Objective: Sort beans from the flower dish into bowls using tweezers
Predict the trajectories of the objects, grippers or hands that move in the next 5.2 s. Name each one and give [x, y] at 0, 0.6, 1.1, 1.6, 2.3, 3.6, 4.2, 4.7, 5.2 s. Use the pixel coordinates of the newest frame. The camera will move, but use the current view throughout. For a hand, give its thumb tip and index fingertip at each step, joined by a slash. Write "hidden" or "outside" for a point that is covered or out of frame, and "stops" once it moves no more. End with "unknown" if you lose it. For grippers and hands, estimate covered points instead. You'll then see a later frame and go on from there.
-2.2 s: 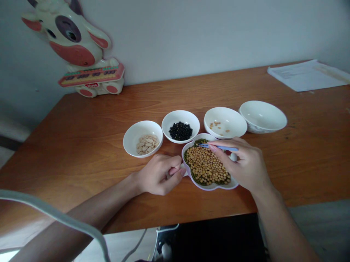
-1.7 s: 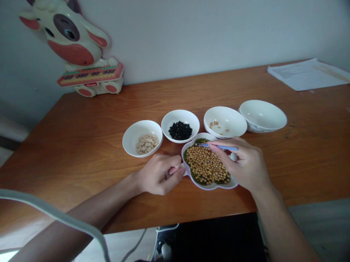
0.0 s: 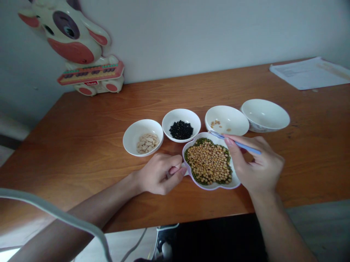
blue tweezers: [235, 143] [236, 153] [237, 156] [236, 157] [260, 140] [216, 148] [216, 148] [265, 143] [257, 149]
right hand: [228, 142]/[224, 136] [228, 153]/[226, 146] [229, 157]/[228, 151] [228, 157]/[226, 151] [245, 140]/[246, 130] [211, 150]/[206, 145] [212, 150]/[206, 145] [249, 141]/[252, 132] [243, 146]/[243, 139]

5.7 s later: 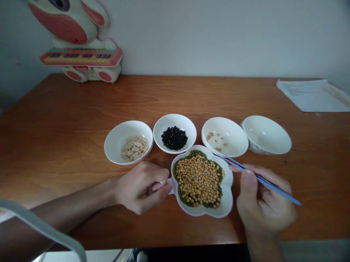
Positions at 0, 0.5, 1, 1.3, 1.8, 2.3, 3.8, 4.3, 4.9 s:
blue tweezers: [256, 177] [243, 178] [234, 166] [231, 163] [237, 161] [230, 166] [222, 165] [224, 164] [262, 162]
right hand: [238, 172]/[239, 168] [224, 173]/[224, 165] [218, 163]/[212, 157] [217, 157]/[212, 151] [221, 158]/[218, 151] [216, 162]/[210, 159] [210, 163]/[205, 158] [214, 162]/[208, 159] [241, 157]/[243, 149]

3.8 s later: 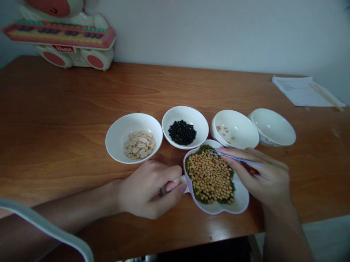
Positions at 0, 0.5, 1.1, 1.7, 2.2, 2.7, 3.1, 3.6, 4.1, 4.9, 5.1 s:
blue tweezers: [238, 159] [240, 158] [285, 154] [240, 157] [241, 157] [283, 154] [240, 160] [232, 159] [247, 162] [232, 161] [225, 162]
right hand: [224, 157]/[220, 152] [228, 156]/[223, 153] [258, 149]/[264, 141] [226, 156]/[222, 151] [227, 157]/[224, 150] [229, 165]/[232, 152] [225, 157]/[223, 152] [220, 159]/[216, 152] [231, 157]/[232, 148] [218, 160]/[214, 158] [212, 160]/[207, 158]

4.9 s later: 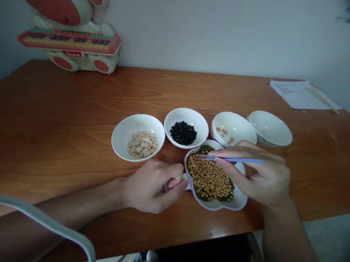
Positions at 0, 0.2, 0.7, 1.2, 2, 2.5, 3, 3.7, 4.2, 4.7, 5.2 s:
blue tweezers: [231, 159] [224, 160] [221, 163] [221, 162] [222, 162] [288, 152] [261, 160] [222, 171] stops
right hand: [218, 159]/[214, 156] [213, 159]/[208, 157] [210, 161]/[205, 157] [211, 161]/[204, 158] [213, 160]/[205, 158] [265, 146]/[268, 135] unknown

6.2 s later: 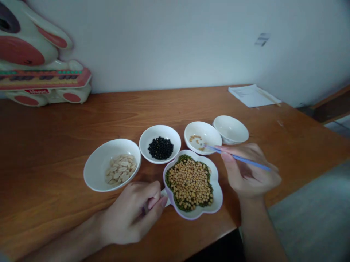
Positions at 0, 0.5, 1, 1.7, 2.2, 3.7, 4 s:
blue tweezers: [237, 157] [261, 140] [197, 175] [193, 181] [197, 175] [194, 173] [193, 173]
right hand: [221, 153]/[220, 149] [250, 138]/[250, 133] [189, 174]/[183, 173] [186, 177]/[174, 177] [189, 175]/[181, 173] [188, 174]/[180, 173] [186, 175]/[178, 172]

